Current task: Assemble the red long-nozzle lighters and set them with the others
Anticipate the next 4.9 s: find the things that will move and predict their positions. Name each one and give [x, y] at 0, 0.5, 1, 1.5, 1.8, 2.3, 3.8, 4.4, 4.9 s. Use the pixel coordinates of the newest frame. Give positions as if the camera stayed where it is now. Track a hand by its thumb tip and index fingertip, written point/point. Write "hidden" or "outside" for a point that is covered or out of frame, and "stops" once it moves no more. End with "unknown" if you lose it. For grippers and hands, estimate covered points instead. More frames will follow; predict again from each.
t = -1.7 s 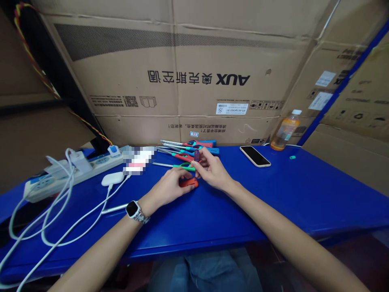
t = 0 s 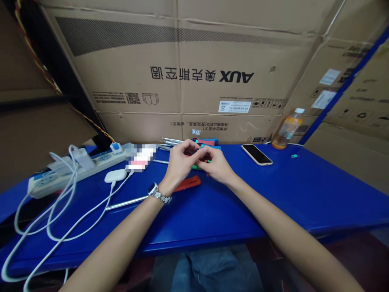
purple-handled screwdriver: [198, 160] [199, 160] [198, 161] [199, 162] [198, 162] [201, 162] [202, 161] [218, 185] [212, 188]
orange-red long-nozzle lighter: [168, 189] [168, 189] [168, 189] [168, 189] [168, 189] [168, 189] [169, 189] [170, 191] [188, 164]
left hand: [207, 150]/[203, 151] [207, 148]/[204, 146] [202, 148]/[205, 147] [204, 151]/[205, 151] [206, 151]/[204, 147] [205, 152]/[207, 143] [193, 185]/[191, 182] [181, 193]/[180, 182] [192, 170]/[196, 163]
right hand: [191, 161]/[197, 160] [193, 159]/[199, 159] [196, 160]/[197, 160] [193, 161]/[192, 161] [190, 163]/[201, 160] [195, 161]/[195, 161] [196, 158]/[195, 156] [199, 173]/[204, 176] [201, 172]/[197, 164]

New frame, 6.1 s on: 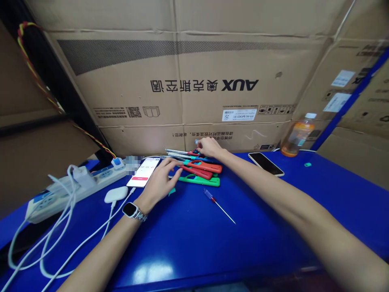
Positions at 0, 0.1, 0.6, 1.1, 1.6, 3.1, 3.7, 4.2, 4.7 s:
red long-nozzle lighter: [193, 153] [193, 152] [203, 154] [204, 195] [201, 196] [209, 214] [209, 211] [197, 197] [200, 191]
small teal plastic collar: [172, 191] [172, 191] [173, 191] [171, 165] [164, 164] [182, 170] [191, 176] hidden hidden
left hand: [181, 169]/[183, 168] [178, 170]/[179, 171] [178, 193]/[178, 193] [170, 160]/[174, 162] [162, 159]/[169, 159] [183, 163]/[185, 166] [193, 170]/[196, 173] [181, 164]/[181, 162] [194, 178]/[195, 173]
right hand: [198, 149]/[199, 150] [199, 147]/[200, 149] [210, 151]/[210, 153] [203, 180]/[200, 178] [194, 200]/[196, 190] [191, 188]/[193, 196] [190, 181]/[195, 190] [192, 205]/[198, 188] [198, 181]/[195, 185]

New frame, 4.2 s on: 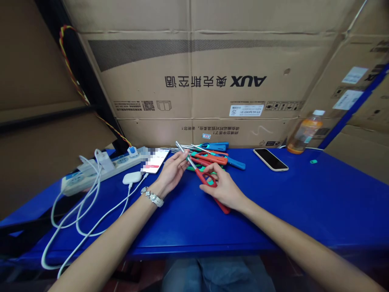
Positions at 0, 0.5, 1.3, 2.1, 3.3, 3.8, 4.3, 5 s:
red long-nozzle lighter: [204, 180] [207, 174] [208, 177] [206, 176] [208, 176] [206, 173] [213, 162] [210, 164]
small teal plastic collar: hidden hidden [203, 171] [200, 164] [203, 166] [210, 157] [217, 148] [216, 160]
left hand: [190, 152]/[190, 151] [202, 164]/[202, 161] [204, 165]/[205, 166] [199, 156]/[201, 160] [206, 160]/[204, 177] [206, 157]/[206, 171] [219, 182]/[209, 164] [206, 172]/[202, 181]
right hand: [199, 188]/[204, 174] [206, 167]/[202, 172] [204, 166]/[202, 178] [203, 163]/[197, 177] [206, 160]/[197, 182] [205, 157]/[200, 181] [218, 144]/[208, 153] [214, 149]/[222, 165]

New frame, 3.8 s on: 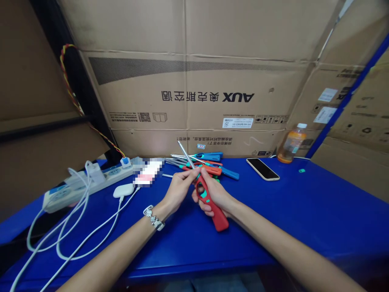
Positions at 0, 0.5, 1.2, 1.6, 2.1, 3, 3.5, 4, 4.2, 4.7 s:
red long-nozzle lighter: [202, 185] [208, 174] [205, 175] [206, 177] [203, 179] [202, 158] [199, 161] stops
small teal plastic collar: [206, 168] [212, 159] [211, 171] [213, 172] [208, 175] [196, 155] hidden hidden hidden hidden
blue long-nozzle lighter: [218, 169] [218, 169] hidden hidden hidden hidden hidden hidden hidden [213, 163]
left hand: [201, 169]/[201, 182] [214, 194]/[204, 175] [201, 183]/[197, 193] [206, 184]/[200, 194] [203, 183]/[199, 193] [191, 171]/[191, 174] [200, 181]/[195, 159] [205, 180]/[195, 158] [206, 182]/[198, 158] [206, 180]/[205, 160]
right hand: [200, 168]/[196, 192] [212, 156]/[203, 164] [209, 161]/[217, 176] [211, 160]/[217, 179] [206, 163]/[213, 181] [207, 164]/[202, 156] [203, 163]/[200, 158] [207, 167]/[203, 160] [217, 162]/[211, 158] [223, 168]/[220, 162]

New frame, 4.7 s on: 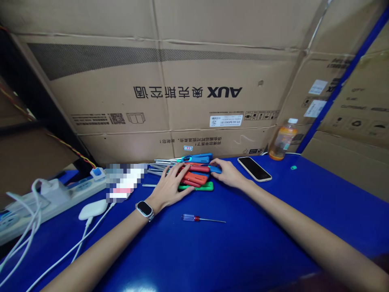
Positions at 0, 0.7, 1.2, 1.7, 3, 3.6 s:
orange-red long-nozzle lighter: [185, 174] [185, 174] [185, 175] [182, 182] [178, 203] [171, 208]
blue long-nozzle lighter: [201, 167] hidden hidden hidden [183, 176] [183, 176]
left hand: [194, 187]/[192, 164] [197, 187]/[186, 159] [196, 190]/[186, 161] [183, 194]/[182, 189] [186, 210]/[190, 196] [182, 210]/[183, 203]
right hand: [213, 172]/[209, 165] [193, 161]/[189, 158] [193, 176]/[191, 163] [203, 179]/[199, 168] [199, 205]/[195, 195] [191, 229]/[195, 220]

